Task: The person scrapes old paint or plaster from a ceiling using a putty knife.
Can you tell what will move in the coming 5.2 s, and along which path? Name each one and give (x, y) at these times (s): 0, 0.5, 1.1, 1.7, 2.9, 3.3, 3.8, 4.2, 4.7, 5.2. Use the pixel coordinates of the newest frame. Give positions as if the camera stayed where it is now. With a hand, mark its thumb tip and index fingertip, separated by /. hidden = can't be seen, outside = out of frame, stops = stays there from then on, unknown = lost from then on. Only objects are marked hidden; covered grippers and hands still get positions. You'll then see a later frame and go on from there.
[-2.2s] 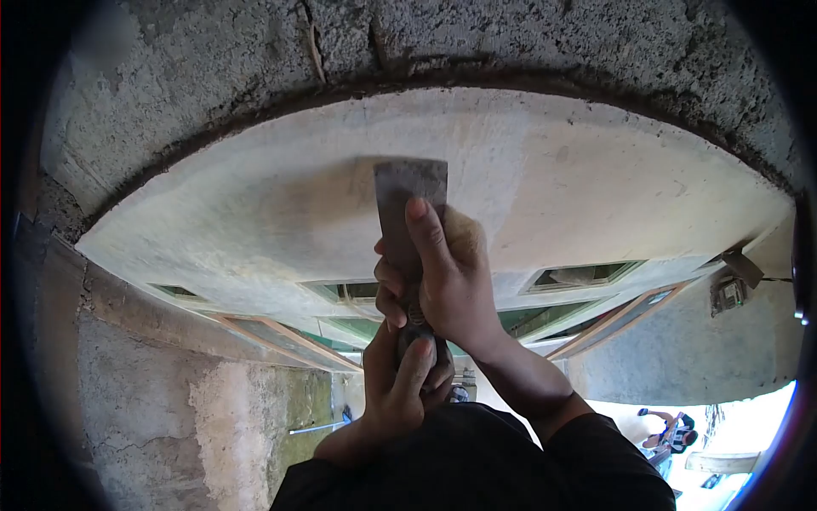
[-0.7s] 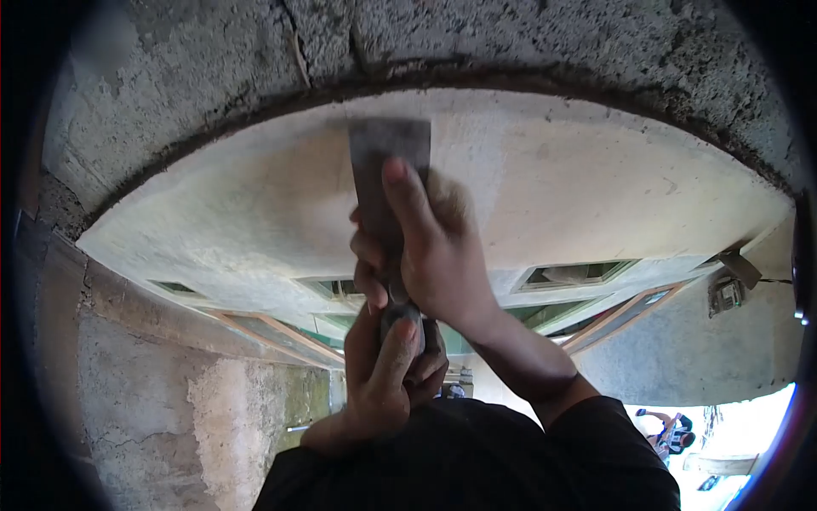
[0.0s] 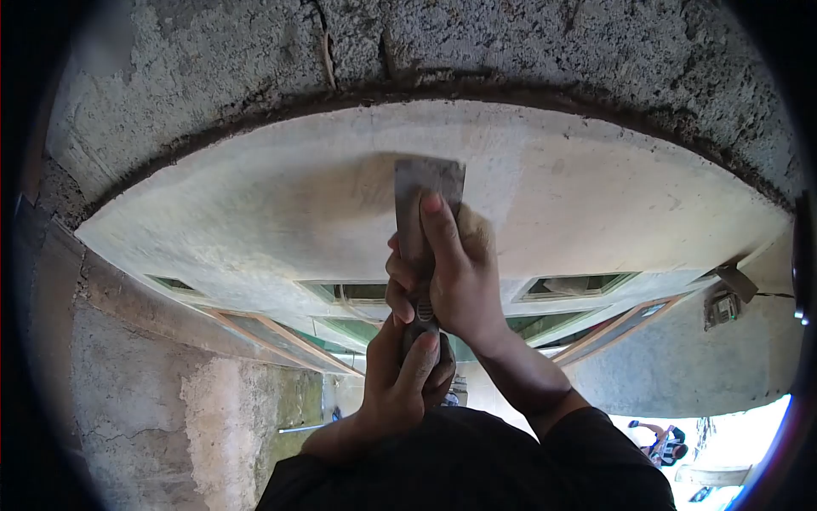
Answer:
metal putty knife with dark handle: (424, 258) (423, 251) (422, 250) (425, 238) (395, 321) (417, 274) (420, 275) (423, 271) stops
left hand: (431, 330)/(440, 310) (435, 326)/(438, 312) (434, 328)/(438, 306) (435, 320)/(442, 287) (389, 386)/(388, 332) (418, 357)/(409, 290) (416, 361)/(416, 312) (417, 355)/(424, 319) (419, 345)/(430, 309) (425, 350)/(431, 309)
right hand: (440, 184)/(401, 232) (438, 176)/(399, 224) (444, 170)/(403, 217) (444, 151)/(399, 202) (382, 339)/(404, 330) (355, 296)/(403, 286) (365, 285)/(418, 290) (368, 284)/(419, 289) (379, 279)/(418, 283) (378, 276)/(419, 281)

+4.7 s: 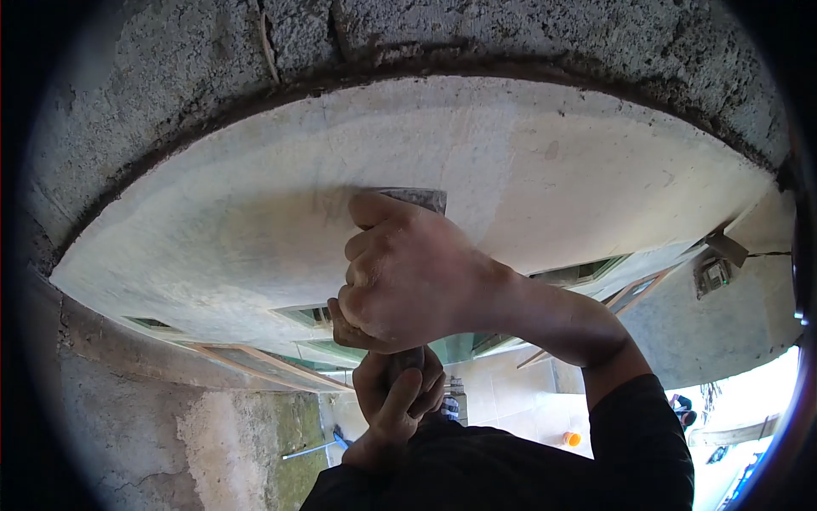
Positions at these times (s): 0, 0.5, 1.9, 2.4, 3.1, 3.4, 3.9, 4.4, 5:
metal putty knife with dark handle: (407, 281) (408, 285) (396, 269) (407, 263) (409, 253) (410, 262) (408, 255) (401, 253) (392, 255)
left hand: (413, 373)/(420, 330) (422, 378)/(421, 331) (412, 371)/(407, 314) (427, 378)/(410, 299) (431, 370)/(399, 284) (434, 376)/(399, 288) (436, 384)/(394, 287) (418, 372)/(363, 268) (408, 376)/(360, 267)
right hand: (357, 305)/(403, 305) (355, 302)/(404, 303) (339, 292)/(391, 293) (358, 296)/(382, 286) (341, 289)/(369, 273) (335, 289)/(366, 273) (327, 267)/(350, 251) (306, 260)/(344, 238) (315, 262)/(350, 245)

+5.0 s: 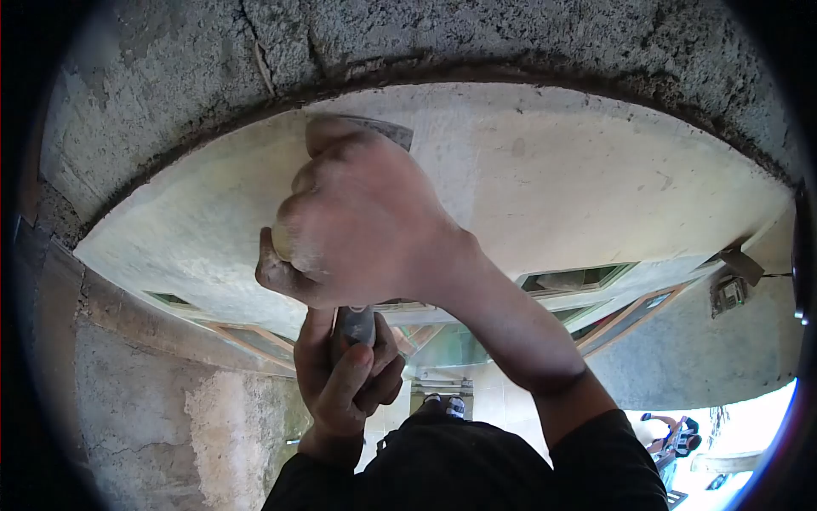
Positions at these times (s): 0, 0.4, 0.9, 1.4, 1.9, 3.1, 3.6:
metal putty knife with dark handle: (361, 238) (360, 228) (383, 240) (386, 252) (382, 242) (402, 252) (121, 290)
left hand: (364, 342)/(335, 246) (364, 341)/(338, 250) (392, 351)/(371, 261) (392, 360)/(377, 282) (389, 347)/(377, 271) (392, 324)/(416, 309) (190, 229)/(205, 251)
right hand: (298, 239)/(328, 228) (291, 245)/(312, 233) (319, 256)/(352, 253) (341, 289)/(358, 275) (333, 269)/(355, 258) (636, 91)/(618, 65) (652, 119)/(632, 91)

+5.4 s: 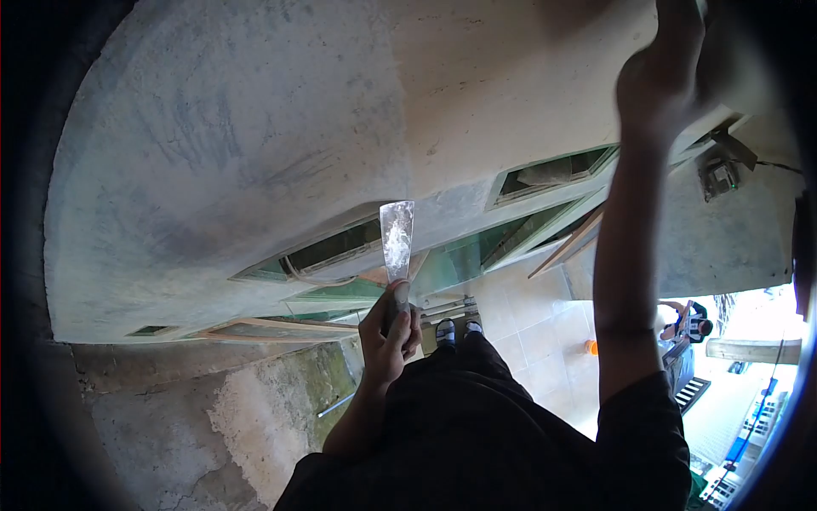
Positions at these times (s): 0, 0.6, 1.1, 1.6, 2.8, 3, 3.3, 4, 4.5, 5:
metal putty knife with dark handle: (398, 259) (413, 261) (417, 258) (414, 261) (416, 253) (415, 254) (416, 252) (413, 257) (415, 253) (417, 248)
left hand: (408, 313)/(408, 281) (432, 289)/(440, 290) (436, 284)/(443, 289) (435, 287)/(440, 293) (435, 285)/(439, 291) (436, 284)/(439, 290) (435, 281)/(438, 287) (433, 290)/(436, 295) stops
right hand: (671, 5)/outside (419, 220)/(398, 233) (420, 217)/(404, 234) (418, 220)/(406, 240) (421, 214)/(406, 239) (422, 214)/(405, 239) (422, 210)/(405, 235) (418, 216)/(405, 242) (421, 215)/(408, 244) (422, 208)/(408, 238)

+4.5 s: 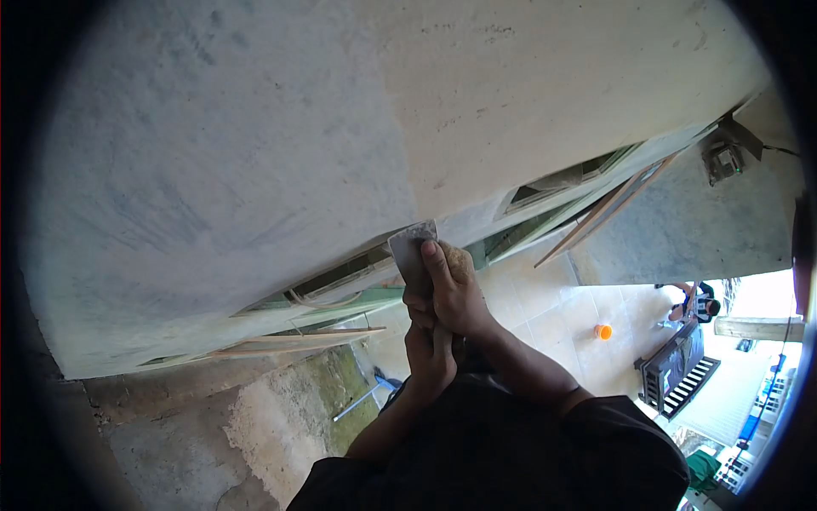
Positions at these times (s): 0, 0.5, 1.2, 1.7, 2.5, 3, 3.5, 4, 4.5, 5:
left hand: (444, 317)/(448, 323) (444, 314)/(446, 320) (444, 313)/(447, 316) (449, 313)/(450, 315) (445, 313)/(451, 322) (448, 314)/(451, 320) (425, 332)/(449, 324) (419, 317)/(444, 327) (417, 313)/(442, 331) (416, 310)/(441, 324)
right hand: (428, 244)/(415, 273) (429, 237)/(415, 269) (427, 238)/(413, 268) (434, 233)/(415, 263) (433, 228)/(418, 264) (434, 233)/(416, 262) (433, 226)/(396, 264) (442, 220)/(405, 263) (439, 222)/(406, 268) (408, 238)/(413, 271)

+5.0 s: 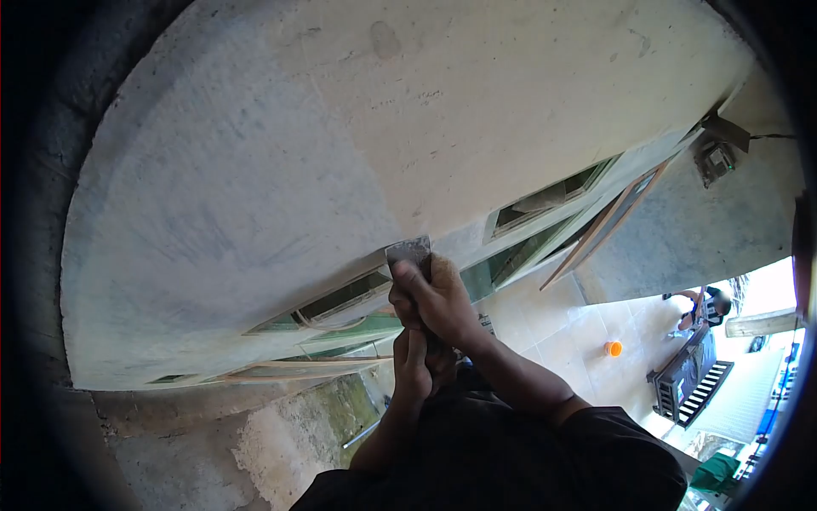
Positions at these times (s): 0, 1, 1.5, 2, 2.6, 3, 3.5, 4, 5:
left hand: (409, 325)/(433, 339) (417, 329)/(438, 342) (414, 329)/(435, 343) (415, 327)/(437, 341) (411, 329)/(432, 342) (415, 330)/(435, 340) (416, 330)/(433, 339) (412, 326)/(433, 343) (412, 285)/(426, 279)
right hand: (395, 259)/(403, 289) (384, 286)/(403, 301) (433, 247)/(402, 274) (425, 244)/(401, 280) (420, 247)/(401, 282) (422, 246)/(401, 278) (426, 237)/(407, 273) (422, 245)/(403, 280) (434, 345)/(434, 341)

